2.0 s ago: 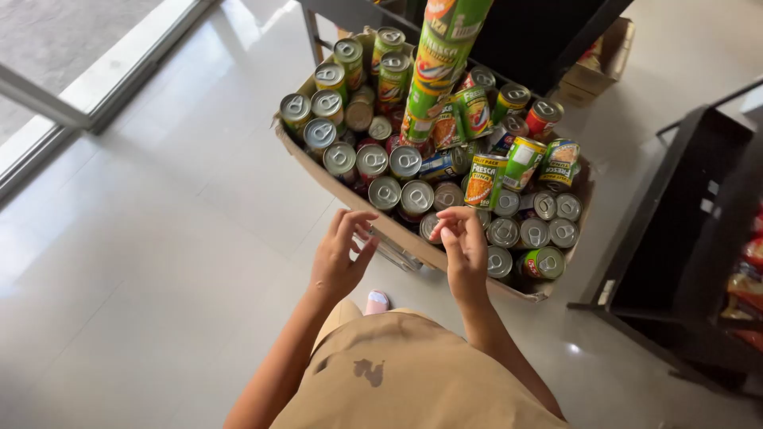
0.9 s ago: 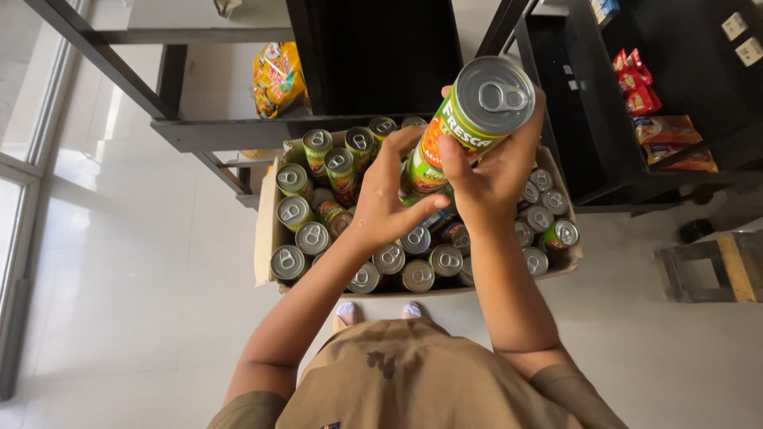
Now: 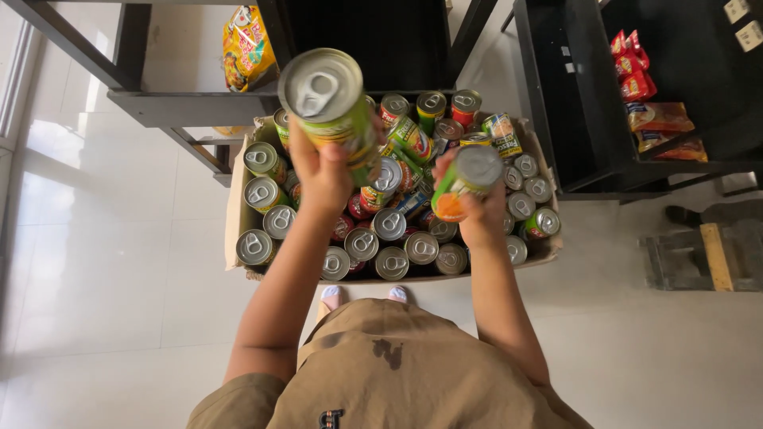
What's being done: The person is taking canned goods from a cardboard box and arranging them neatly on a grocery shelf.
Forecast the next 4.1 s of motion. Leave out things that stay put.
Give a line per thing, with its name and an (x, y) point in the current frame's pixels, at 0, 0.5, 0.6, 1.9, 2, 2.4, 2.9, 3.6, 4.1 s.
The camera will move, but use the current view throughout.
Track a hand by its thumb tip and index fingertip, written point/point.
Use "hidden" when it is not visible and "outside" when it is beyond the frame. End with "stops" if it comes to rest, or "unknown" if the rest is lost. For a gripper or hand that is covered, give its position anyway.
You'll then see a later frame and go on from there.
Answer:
green Fresca tuna can with orange picture: (466, 182) (364, 212) (360, 203) (445, 272) (461, 270) (470, 261) (478, 258) (474, 253) (452, 269)
green Fresca tuna can with orange picture: hidden hidden hidden (404, 238) (414, 238) (422, 234) (429, 235) (426, 231) (411, 243)
green Fresca can with yellow band: (361, 161) (292, 248) (292, 255) (330, 228) (331, 230) (348, 220) (332, 210) (337, 211) (342, 214)
light green Fresca can: (329, 105) (262, 195) (266, 202) (353, 177) (354, 181) (364, 182) (328, 141) hidden hidden
left hand: (333, 148)/(336, 96) (254, 216)/(274, 189) (254, 223)/(280, 195) (350, 183)/(354, 170) (344, 180)/(361, 170) (364, 198)/(360, 172) (312, 137)/(342, 142) (353, 219)/(318, 229) (370, 217)/(349, 203)
right hand: (463, 194)/(458, 154) (356, 244)/(357, 196) (348, 234)/(359, 186) (477, 274)/(433, 245) (498, 268)/(445, 244) (508, 257)/(454, 238) (517, 247)/(462, 232) (508, 243)/(454, 234) (480, 262)/(435, 245)

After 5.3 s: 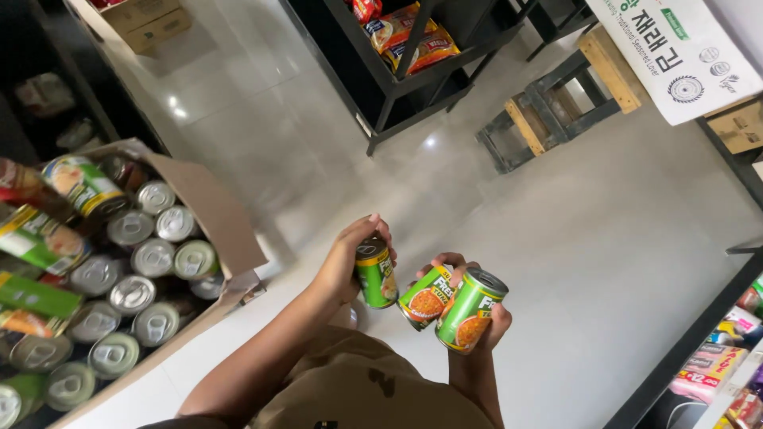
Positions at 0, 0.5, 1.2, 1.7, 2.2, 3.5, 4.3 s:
green Fresca tuna can with orange picture: (471, 309) (439, 107) outside outside outside outside outside
green Fresca tuna can with orange picture: (428, 296) (398, 77) outside outside outside outside outside
green Fresca can with yellow band: (376, 272) (378, 89) outside outside outside outside outside
left hand: (373, 216)/(382, 236) (404, 48)/(406, 64) outside outside outside outside outside
right hand: (502, 301)/(453, 284) (458, 87)/(422, 93) outside outside outside outside outside

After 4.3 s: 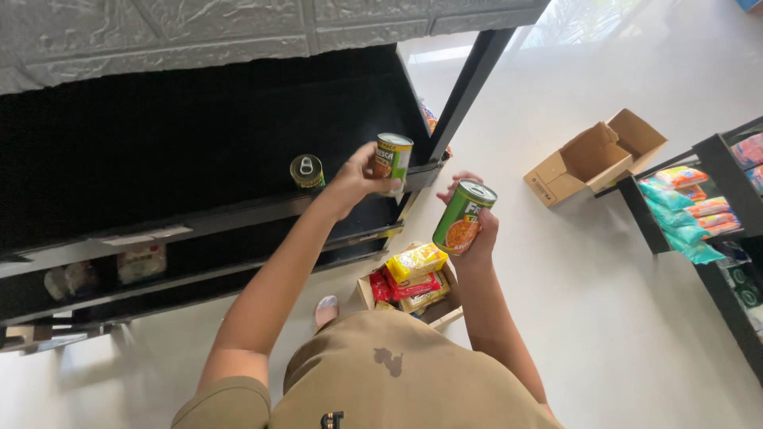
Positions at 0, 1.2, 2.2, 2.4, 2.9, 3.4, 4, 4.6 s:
green Fresca tuna can with orange picture: (464, 217) (417, 162) (406, 148) (406, 145) (409, 136) (403, 131) (408, 125) (408, 125)
green Fresca tuna can with orange picture: (390, 163) (397, 128) (410, 114) stops
green Fresca can with yellow band: (308, 173) (308, 173) (308, 173) (308, 173) (308, 173) (308, 173) (308, 173) (335, 150)
left hand: (399, 186)/(394, 151) (381, 137)/(382, 119) (406, 166)/(378, 121) (408, 167)/(374, 120) (404, 158)/(370, 109) (417, 146)/(368, 98) (386, 171)/(375, 147) (352, 165)/(331, 137)
right hand: (487, 209)/(464, 177) (414, 180)/(444, 151) (403, 203)/(415, 179) (411, 203)/(421, 180) (419, 199)/(428, 179) (425, 202)/(434, 186) (423, 192)/(428, 180) (427, 195)/(428, 190)

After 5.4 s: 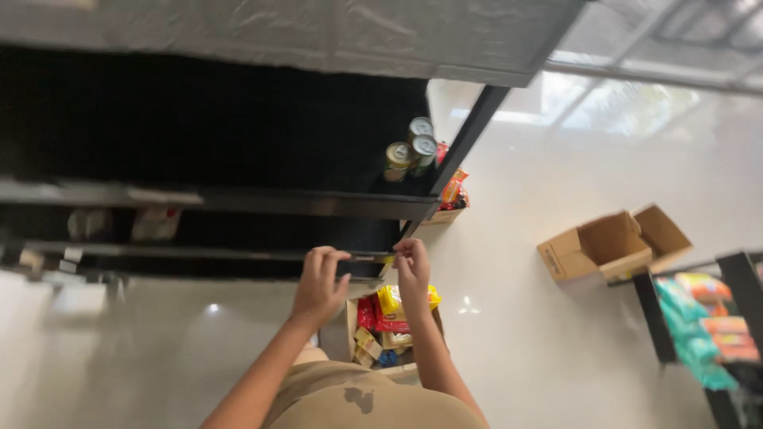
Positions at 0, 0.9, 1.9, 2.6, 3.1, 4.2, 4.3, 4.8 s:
left hand: (347, 275)/(343, 254) outside outside outside outside outside outside outside
right hand: (399, 256)/(398, 249) (84, 339)/(75, 341) outside outside outside outside outside outside

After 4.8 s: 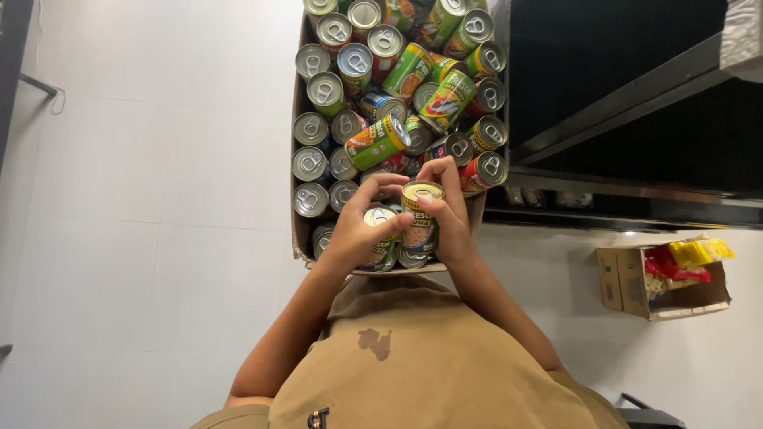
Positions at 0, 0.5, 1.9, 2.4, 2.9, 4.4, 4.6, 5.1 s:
green Fresca tuna can with blue corner: (379, 237) (361, 212) (248, 211) (102, 198) (171, 89) outside outside (207, 67)
green Fresca tuna can with blue corner: (420, 217) (399, 199) (270, 177) (180, 176) (244, 128) outside outside (253, 130)
light green can with red and yellow picture: (449, 100) (449, 100) (419, 207) (359, 192) (407, 194) (404, 155) stops
green Fresca tuna can with orange picture: (408, 72) (408, 72) (408, 72) (408, 72) (408, 72) (410, 66) (378, 53) (190, 202)
left hand: (409, 217)/(402, 182) (399, 216)/(387, 176) (243, 178)/(244, 149) (126, 164)/(143, 141) (205, 107)/(227, 75) outside outside (217, 66)/(282, 120)
right hand: (426, 200)/(424, 177) (442, 135)/(462, 94) (425, 191)/(432, 177) (319, 170)/(341, 173) (389, 163)/(409, 176) (407, 25)/(421, 26) outside/(385, 24) (116, 212)/(213, 220)

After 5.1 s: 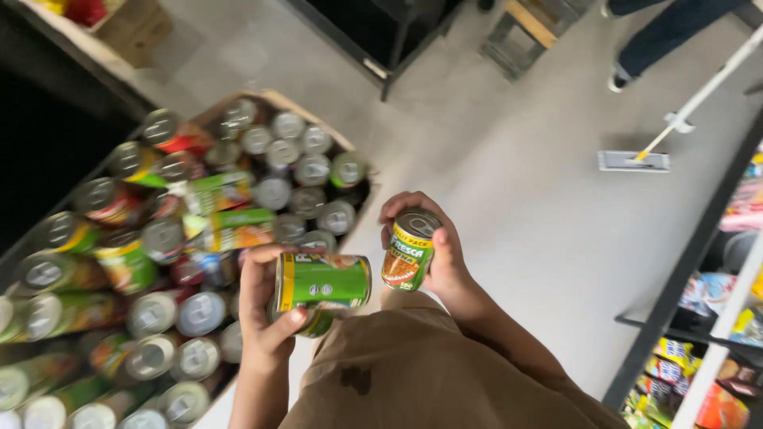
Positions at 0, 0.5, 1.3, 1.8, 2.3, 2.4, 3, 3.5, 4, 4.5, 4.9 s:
green Fresca tuna can with blue corner: (312, 319) (452, 180) outside outside outside outside outside outside outside outside outside
green Fresca tuna can with blue corner: (323, 281) (466, 145) outside outside outside outside outside outside outside outside outside
green Fresca tuna can with orange picture: (409, 249) (527, 168) outside outside outside outside outside outside outside outside hidden
left hand: (302, 312)/(288, 252) (463, 155)/(435, 126) outside outside outside outside outside outside outside outside outside
right hand: (451, 234)/(398, 211) (568, 138)/(526, 134) outside outside outside outside outside outside outside outside outside

